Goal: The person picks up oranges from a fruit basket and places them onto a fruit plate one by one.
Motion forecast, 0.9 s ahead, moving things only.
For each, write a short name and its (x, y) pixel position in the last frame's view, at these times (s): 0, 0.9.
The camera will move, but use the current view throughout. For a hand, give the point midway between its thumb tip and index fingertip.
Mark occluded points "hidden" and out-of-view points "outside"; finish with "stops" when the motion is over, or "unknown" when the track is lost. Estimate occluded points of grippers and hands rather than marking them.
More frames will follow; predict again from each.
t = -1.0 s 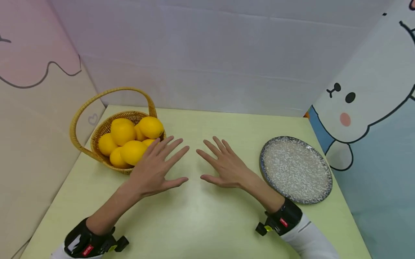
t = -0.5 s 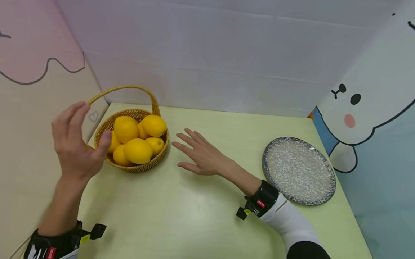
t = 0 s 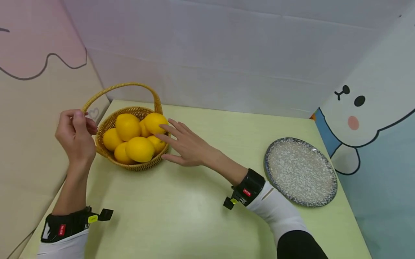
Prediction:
right hand: (159, 146) (146, 125)

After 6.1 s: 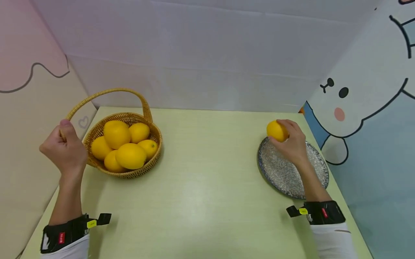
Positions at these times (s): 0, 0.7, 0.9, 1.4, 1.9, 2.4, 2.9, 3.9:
yellow citrus fruit: (278, 131) (292, 137) (291, 138) (288, 138) stops
right hand: (273, 130) (288, 135) (288, 135) (285, 135) (284, 135) (283, 135) (284, 130) (250, 128)

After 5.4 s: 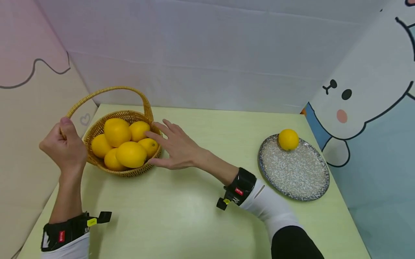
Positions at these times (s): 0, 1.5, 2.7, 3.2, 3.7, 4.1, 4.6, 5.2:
yellow citrus fruit: (131, 155) (130, 155) (129, 153) (128, 150) (145, 146) (162, 142) (191, 137) (223, 135)
right hand: (147, 148) (119, 161) (119, 158) (119, 155) (136, 149) (154, 146) (183, 140) (216, 135)

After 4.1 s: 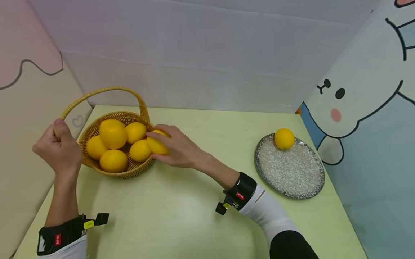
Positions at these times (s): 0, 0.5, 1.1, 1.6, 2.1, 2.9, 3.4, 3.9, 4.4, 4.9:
yellow citrus fruit: (159, 142) (188, 138) (220, 135) (244, 135) (272, 138) (304, 140) (308, 144) (304, 145) stops
right hand: (150, 147) (180, 141) (212, 136) (237, 134) (266, 135) (300, 135) (303, 141) (298, 142) stops

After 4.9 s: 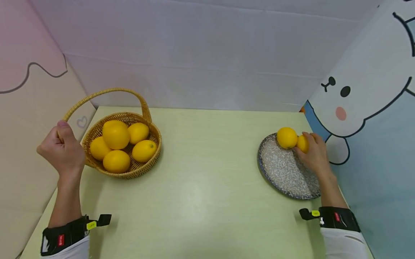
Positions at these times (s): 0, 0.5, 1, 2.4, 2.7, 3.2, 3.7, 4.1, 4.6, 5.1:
right hand: (300, 141) (300, 140) (301, 136) (256, 132) (236, 133) (201, 135) (171, 140) (146, 141) (123, 137) (110, 135)

